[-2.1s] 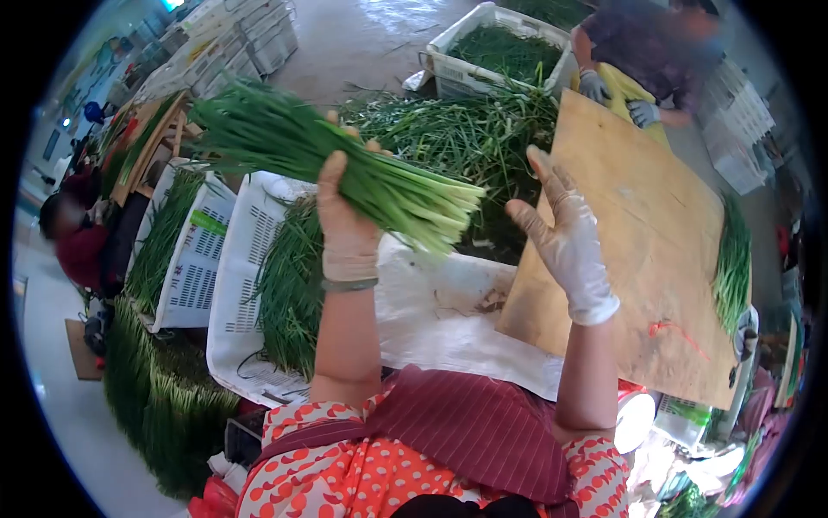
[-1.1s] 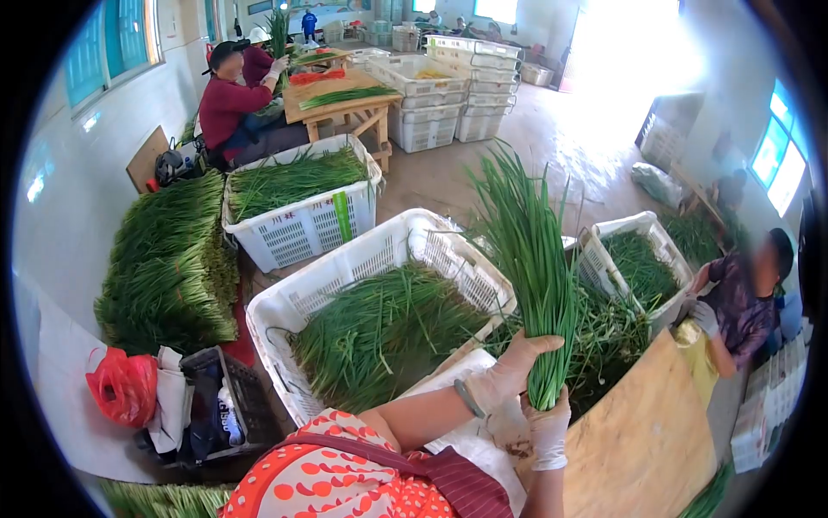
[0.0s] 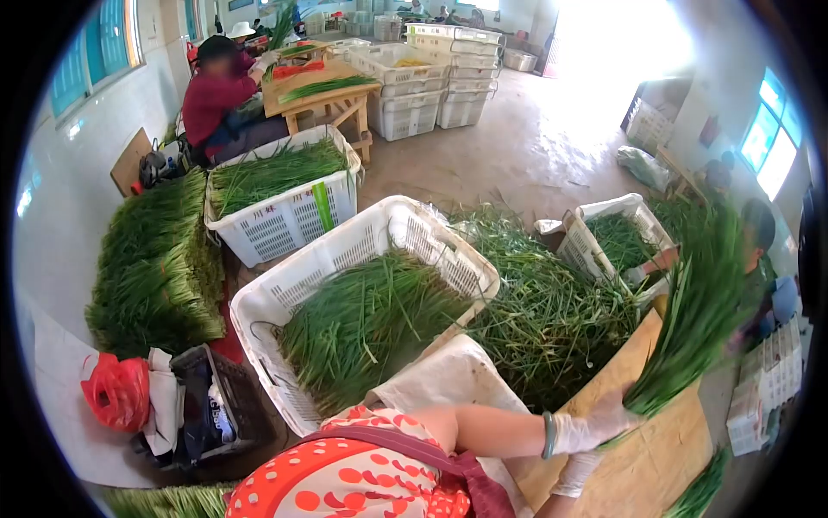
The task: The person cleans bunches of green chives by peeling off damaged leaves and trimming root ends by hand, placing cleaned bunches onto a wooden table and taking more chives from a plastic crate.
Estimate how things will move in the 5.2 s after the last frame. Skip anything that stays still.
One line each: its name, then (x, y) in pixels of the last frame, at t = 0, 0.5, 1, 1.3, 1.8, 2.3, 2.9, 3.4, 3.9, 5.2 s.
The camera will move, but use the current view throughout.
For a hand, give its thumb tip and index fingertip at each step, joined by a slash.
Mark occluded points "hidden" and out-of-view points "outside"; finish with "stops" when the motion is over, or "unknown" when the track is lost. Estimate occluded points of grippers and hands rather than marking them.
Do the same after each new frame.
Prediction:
bunch of green chives: (692, 311) (605, 365) (595, 323) (567, 311) (559, 297) (557, 297) (518, 298) (509, 288) (509, 294) (529, 279)
left hand: (616, 430)/(625, 382) (583, 428)/(588, 418) (576, 407)/(582, 391) (547, 380)/(550, 367) (523, 371)/(525, 360) (506, 378)/(509, 365) (486, 362)/(491, 348) (432, 256)/(474, 238) (422, 245)/(455, 220) (509, 318)/(513, 326)
right hand: (619, 415)/(632, 406) (562, 414)/(566, 408) (559, 394)/(581, 369) (572, 412)/(609, 406) (625, 366)/(639, 346) (608, 300)/(601, 266) (596, 363)/(606, 342) (640, 367)/(668, 348) (599, 402)/(613, 377) (606, 371)/(606, 363)

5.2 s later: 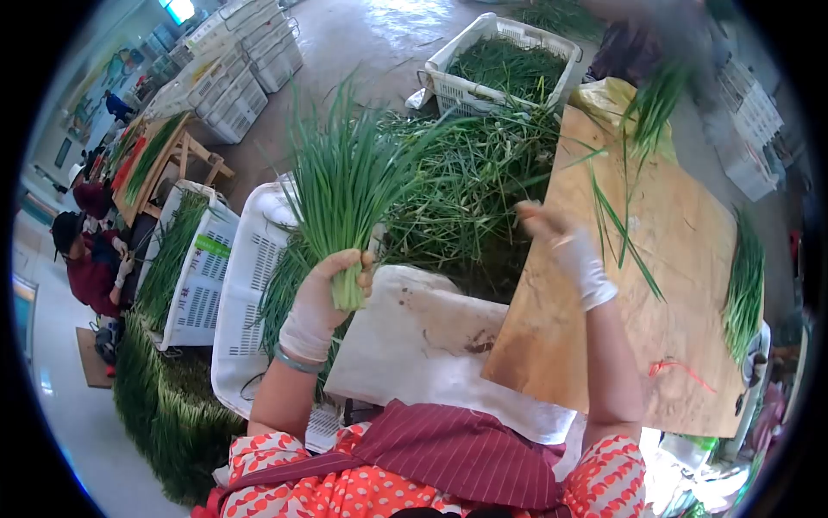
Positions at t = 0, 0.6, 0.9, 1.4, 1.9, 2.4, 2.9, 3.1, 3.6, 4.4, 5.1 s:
bunch of green chives: (343, 194) (491, 243) (470, 174) (551, 144) (731, 255) (696, 313) (694, 323) (693, 327) (692, 331) (688, 298) (688, 298)
left hand: (352, 252)/(366, 254) (519, 364)/(519, 343) (563, 334)/(565, 286) (652, 328)/(652, 286) (756, 329)/(751, 322) (687, 366)/(694, 345) (668, 387)/(672, 376) (659, 367)/(665, 354) (391, 294)/(393, 280) (341, 394)/(342, 385) (303, 300)/(296, 289)
right hand: (532, 220)/(531, 206) (478, 326)/(513, 270) (512, 354)/(573, 280) (588, 348)/(658, 294) (722, 372)/(756, 336) (687, 375)/(713, 363) (676, 390)/(714, 376) (676, 393)/(717, 375) (685, 397)/(722, 375) (420, 297)/(418, 274) (360, 247)/(358, 229)

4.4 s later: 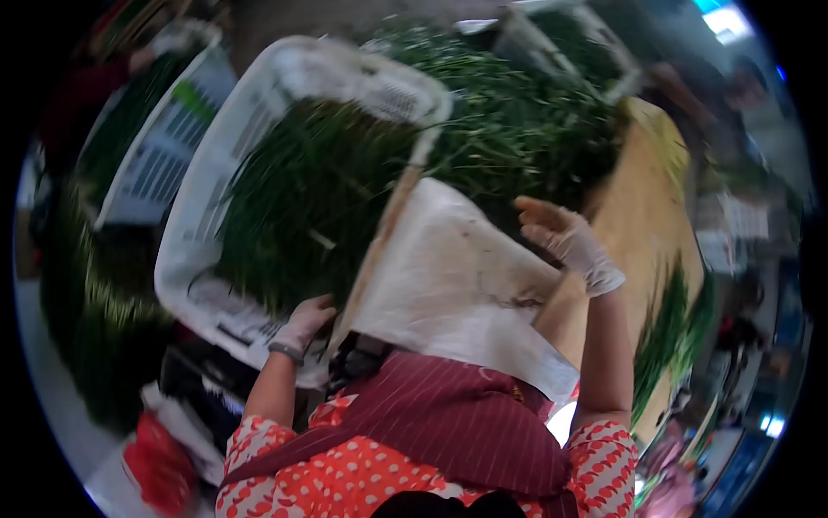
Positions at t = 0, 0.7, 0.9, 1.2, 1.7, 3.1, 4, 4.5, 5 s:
bunch of green chives: hidden hidden hidden hidden (312, 153) (297, 141) (269, 155) (263, 140) (301, 128)
left hand: (329, 312)/(326, 299) (312, 186)/(305, 170) (354, 142)/(326, 114) (336, 137)/(308, 107) (320, 133)/(293, 117) (304, 124)/(288, 110) (263, 162)/(258, 153) (261, 146)/(259, 135) (324, 148)/(293, 128)
right hand: (525, 229)/(520, 204) (410, 145)/(412, 123) (406, 138)/(407, 117) (412, 135)/(410, 116) (411, 133)/(405, 116) (412, 132)/(404, 116) (268, 119)/(258, 118) (281, 108)/(271, 103) (284, 122)/(290, 107)

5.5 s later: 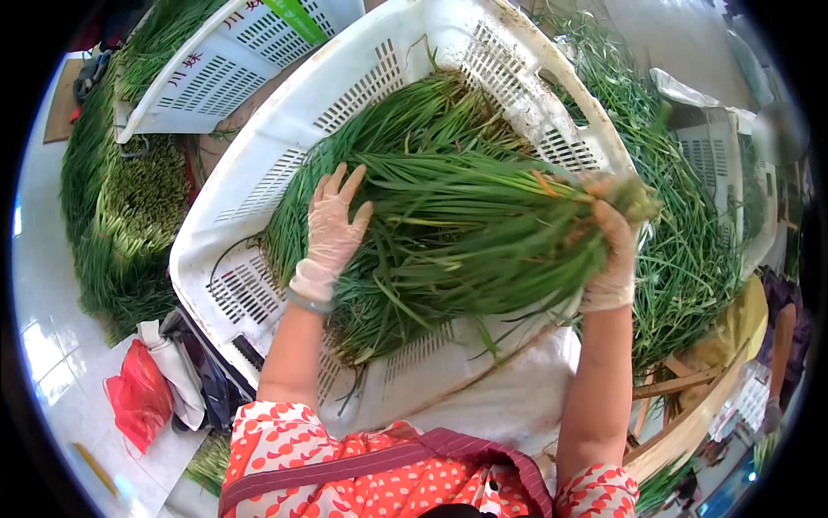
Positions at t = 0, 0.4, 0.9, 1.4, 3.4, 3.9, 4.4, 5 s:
bunch of green chives: (498, 233) (586, 291) (685, 320) (694, 467) (694, 515) outside hidden hidden
left hand: (366, 207)/(361, 172) (352, 210)/(344, 174) (426, 236)/(425, 190) outside outside/(718, 499) unknown
right hand: (599, 209)/(595, 187) (743, 366)/(743, 318) (747, 437)/(754, 408) outside/(683, 513) outside/(704, 509) outside outside unknown

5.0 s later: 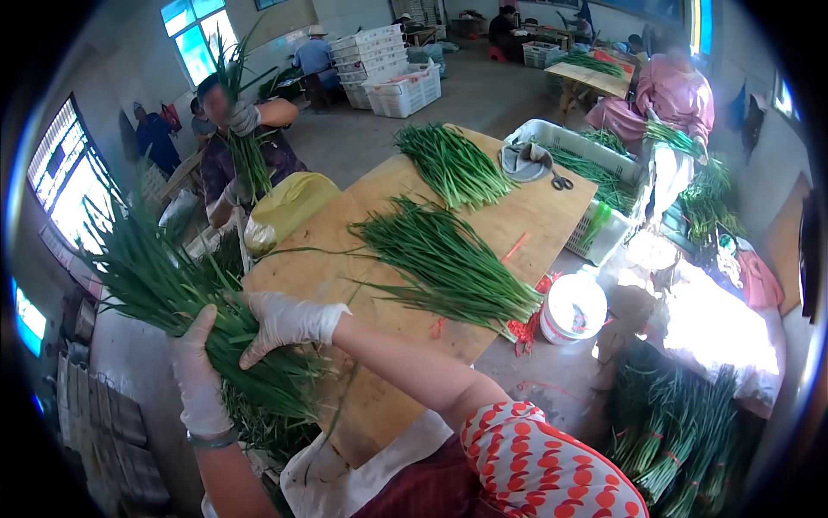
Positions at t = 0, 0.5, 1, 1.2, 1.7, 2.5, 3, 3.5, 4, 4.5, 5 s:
bunch of green chives: (207, 311) (224, 331) (182, 383) (172, 400) (148, 433) (171, 449) (176, 476) (183, 491) (190, 498) (187, 504) (197, 511)
left hand: (208, 309)/(195, 289) (227, 308)/(216, 298) (114, 352)/(117, 343) (109, 389)/(108, 383) (126, 454)/(108, 442) (138, 484)/(135, 473) (141, 510)/(135, 498) outside outside outside outside
right hand: (246, 365)/(229, 312) (244, 376)/(232, 324) (294, 381)/(292, 372) (312, 380)/(305, 373) (242, 402)/(229, 376) (202, 425)/(197, 417) (176, 401)/(171, 385) (198, 372)/(201, 361) (185, 366)/(187, 363) (185, 443)/(171, 428) (211, 452)/(218, 453)

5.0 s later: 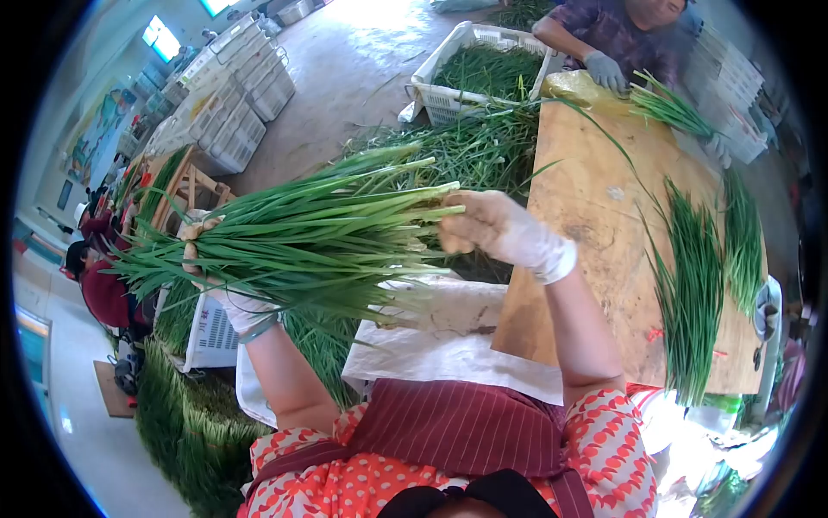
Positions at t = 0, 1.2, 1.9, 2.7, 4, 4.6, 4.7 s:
bunch of green chives: (298, 240) (289, 264) (298, 272) (315, 245) (316, 230) (294, 233) (293, 231)
left hand: (190, 247)/(195, 231) (189, 280)/(186, 272) (194, 272)/(187, 261) (212, 240)/(217, 226) (209, 237)/(208, 222) (190, 262)/(186, 241) (190, 265)/(185, 243)
right hand: (444, 220)/(437, 224) (469, 204)/(450, 208) (380, 198)/(368, 206) (433, 198)/(421, 180) (427, 213)/(408, 205) (425, 169)/(417, 167) (419, 166)/(408, 170)

